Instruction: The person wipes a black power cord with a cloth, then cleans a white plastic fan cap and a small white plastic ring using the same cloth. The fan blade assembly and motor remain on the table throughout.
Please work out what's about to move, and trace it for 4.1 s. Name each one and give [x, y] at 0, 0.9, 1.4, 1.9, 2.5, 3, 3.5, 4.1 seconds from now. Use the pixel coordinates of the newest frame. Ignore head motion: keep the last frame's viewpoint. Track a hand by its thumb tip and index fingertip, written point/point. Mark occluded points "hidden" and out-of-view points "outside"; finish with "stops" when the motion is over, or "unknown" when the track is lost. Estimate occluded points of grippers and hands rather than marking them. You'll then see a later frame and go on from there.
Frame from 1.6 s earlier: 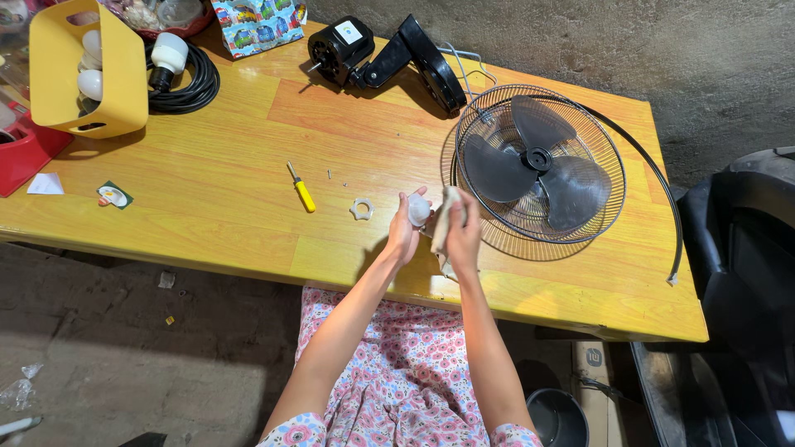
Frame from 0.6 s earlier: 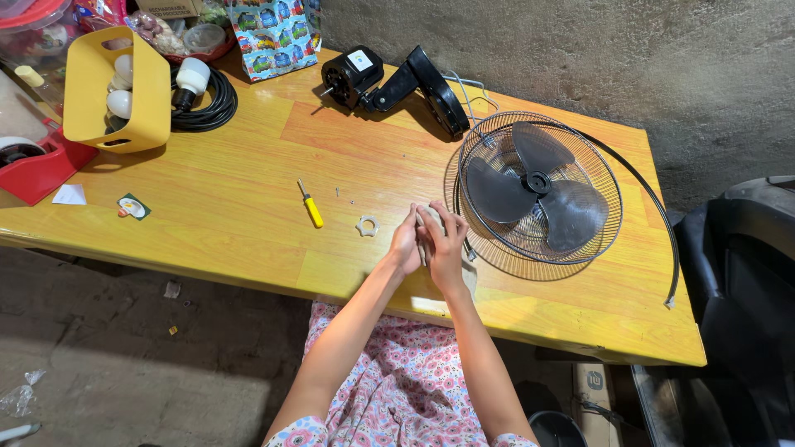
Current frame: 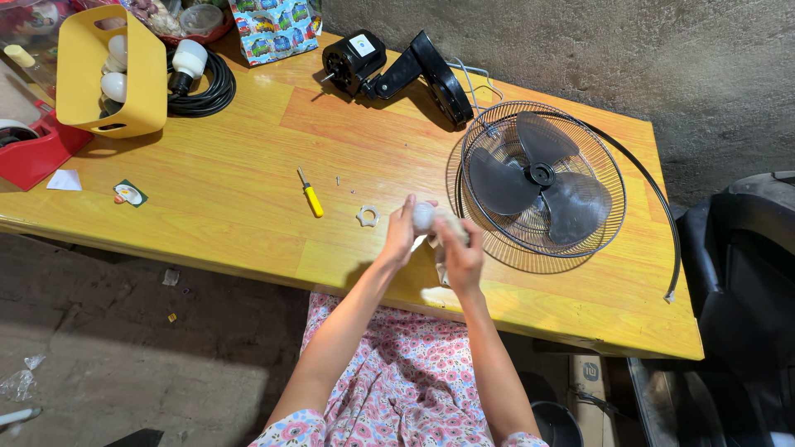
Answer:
white plastic fan cap: [422, 217] [423, 236] [425, 230] [446, 233] [438, 232] [436, 231] [433, 231] [436, 209]
beige cloth: [442, 243] [433, 260] [434, 262] [447, 268] [441, 274] [442, 272] [444, 268] [438, 248]
left hand: [411, 197]/[436, 205] [414, 220]/[436, 221] [416, 213]/[426, 221] [449, 247]/[443, 218] [444, 246]/[443, 215] [442, 240]/[442, 210] [438, 239]/[437, 212] [437, 221]/[428, 197]
right hand: [445, 234]/[443, 219] [435, 237]/[433, 230] [434, 230]/[434, 216] [468, 221]/[464, 218] [455, 220]/[457, 218] [449, 222]/[450, 216] [448, 224]/[447, 217] [448, 219]/[453, 200]

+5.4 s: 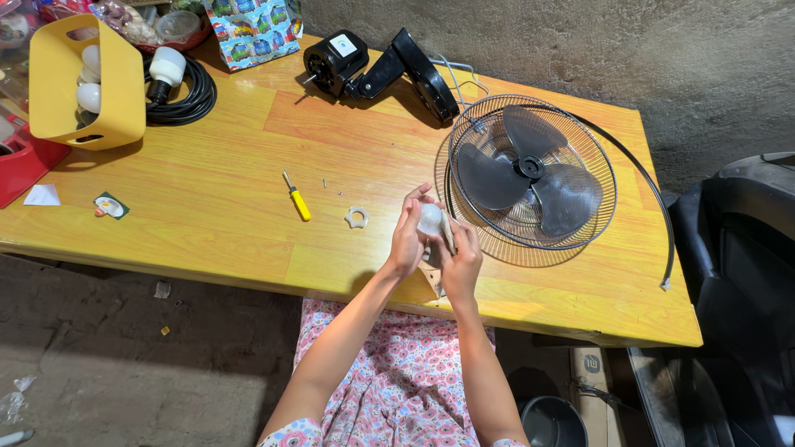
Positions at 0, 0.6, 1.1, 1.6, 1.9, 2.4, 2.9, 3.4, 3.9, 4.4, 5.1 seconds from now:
white plastic fan cap: [430, 219] [425, 211] [439, 228] [437, 224] [435, 221] [433, 217] [436, 222] [441, 216] [431, 216] [420, 212] [403, 207]
left hand: [413, 201]/[428, 187] [421, 210]/[424, 189] [435, 219]/[433, 196] [431, 216]/[439, 195] [433, 217]/[440, 196] [425, 207]/[440, 193] [424, 210]/[440, 193] [436, 213]/[450, 201] [413, 199]/[439, 191] [416, 199]/[434, 186] [384, 187]/[411, 188]
right hand: [433, 235]/[446, 215] [436, 228]/[440, 204] [457, 215]/[456, 204] [442, 219]/[443, 209] [456, 209]/[451, 210] [436, 218]/[435, 202] [479, 205]/[464, 193] [458, 203]/[448, 194] [460, 215]/[465, 200] [428, 230]/[424, 208] [449, 230]/[447, 217]

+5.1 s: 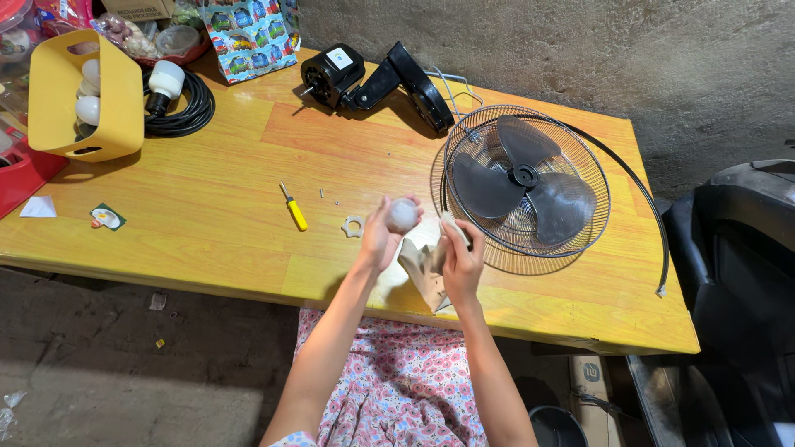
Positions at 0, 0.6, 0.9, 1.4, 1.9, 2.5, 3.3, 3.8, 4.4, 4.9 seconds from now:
white plastic fan cap: [401, 215] [417, 227] [424, 230] [454, 232] [449, 232] [450, 242] [443, 228] [441, 221] stops
beige cloth: [427, 264] [427, 266] [429, 270] [445, 277] [447, 276] [443, 276] [441, 271] [442, 262] [441, 264] [439, 268]
left hand: [382, 195]/[409, 196] [404, 210]/[428, 210] [417, 211]/[427, 197] [457, 247]/[457, 217] [455, 250]/[453, 220] [450, 260]/[457, 223] [449, 245]/[442, 216] [444, 232]/[433, 205] [452, 237]/[441, 212] [450, 236]/[444, 206]
right hand: [447, 237]/[445, 224] [448, 228]/[449, 220] [433, 232]/[436, 219] [479, 224]/[466, 228] [472, 222]/[462, 221] [464, 224]/[466, 218] [461, 237]/[461, 224] [464, 229]/[465, 212] [460, 234]/[462, 220] [461, 224]/[459, 211]

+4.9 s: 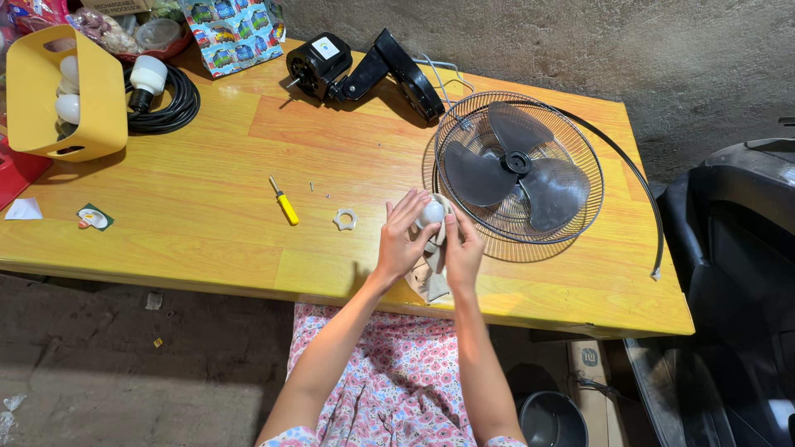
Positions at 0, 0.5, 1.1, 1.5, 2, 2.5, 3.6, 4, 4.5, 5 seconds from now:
white plastic fan cap: [431, 215] [434, 221] [427, 211] [430, 220] [427, 221] [427, 219] [416, 226] stops
left hand: [438, 229]/[431, 200] [441, 233]/[433, 205] [430, 229]/[424, 199] [433, 238]/[428, 208] [431, 241]/[428, 210] [429, 239]/[429, 209] [421, 231]/[424, 204] [428, 243]/[423, 206] stops
right hand: [449, 217]/[448, 204] [462, 215]/[459, 203] [455, 222]/[457, 206] [451, 219]/[453, 202] [438, 227]/[436, 213] [433, 230]/[430, 215] [442, 228]/[431, 215] [440, 227]/[432, 215] [444, 223]/[439, 212] [442, 229]/[435, 219]

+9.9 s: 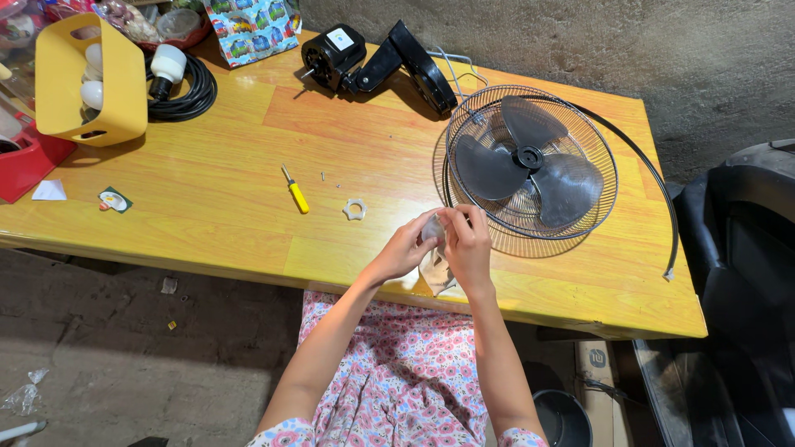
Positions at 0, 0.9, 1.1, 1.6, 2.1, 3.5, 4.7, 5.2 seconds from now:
white plastic fan cap: [432, 230] [435, 223] [444, 215] [423, 216] [425, 220] [419, 210] [433, 202] [433, 194]
beige cloth: [436, 267] [440, 256] [439, 257] [433, 259] [430, 255] [419, 260] [432, 255] [432, 255]
left hand: [435, 244]/[440, 212] [435, 236]/[441, 200] [433, 220]/[434, 203] [408, 207]/[427, 198] [417, 212]/[438, 204] [403, 210]/[414, 194] [412, 210]/[407, 191] [403, 212]/[395, 190]
right hand: [448, 223]/[443, 214] [452, 223]/[453, 210] [456, 217]/[462, 209] [445, 233]/[449, 219] [440, 217]/[436, 210] [415, 233]/[413, 220] [441, 204]/[443, 204] [438, 200]/[440, 199]

